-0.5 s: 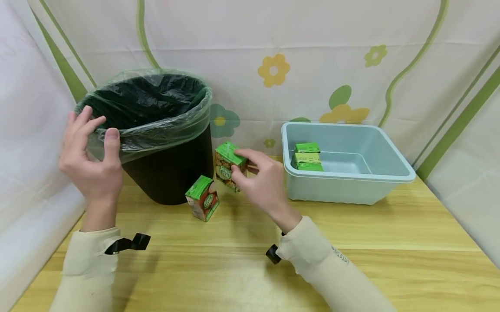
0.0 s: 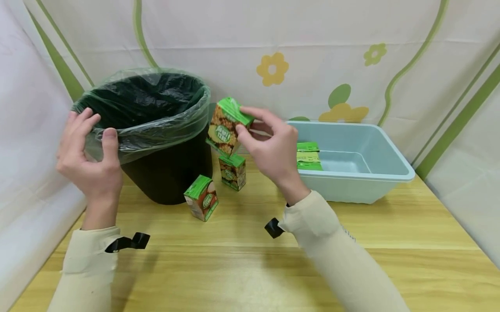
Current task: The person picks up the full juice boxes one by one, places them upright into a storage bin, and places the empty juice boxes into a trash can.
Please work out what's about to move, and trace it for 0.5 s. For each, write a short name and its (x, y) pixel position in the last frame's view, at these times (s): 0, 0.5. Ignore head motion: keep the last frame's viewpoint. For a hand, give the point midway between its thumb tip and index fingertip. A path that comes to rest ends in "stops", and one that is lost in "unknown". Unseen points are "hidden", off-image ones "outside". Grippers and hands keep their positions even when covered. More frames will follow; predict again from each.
pineapple juice box: (227, 127) (221, 88)
right hand: (238, 118) (236, 78)

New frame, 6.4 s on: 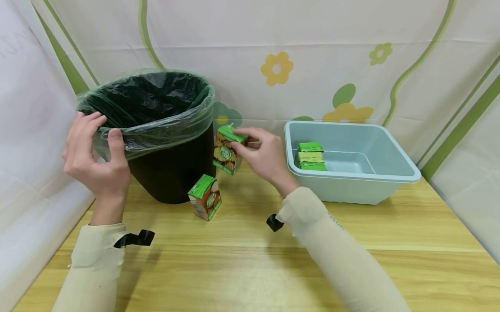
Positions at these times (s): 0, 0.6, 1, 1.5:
pineapple juice box: (229, 149) (230, 113) (228, 91) (206, 75)
right hand: (231, 138) (239, 97) (243, 77) (229, 62)

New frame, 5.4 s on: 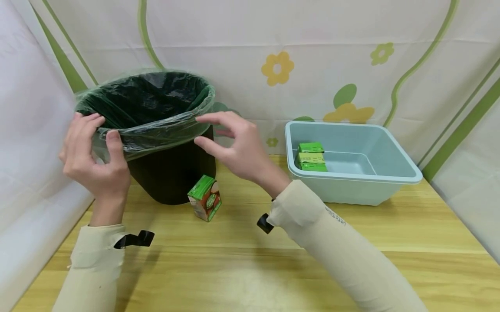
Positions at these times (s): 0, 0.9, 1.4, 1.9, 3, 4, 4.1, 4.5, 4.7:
red apple juice box: (205, 198) (204, 200) (203, 200) (205, 201) (209, 175) (209, 137) (208, 133) (200, 111) (192, 99)
right hand: (194, 131) (201, 188) (199, 190) (200, 194) (209, 164) (221, 114) (221, 110) (223, 85) (217, 75)

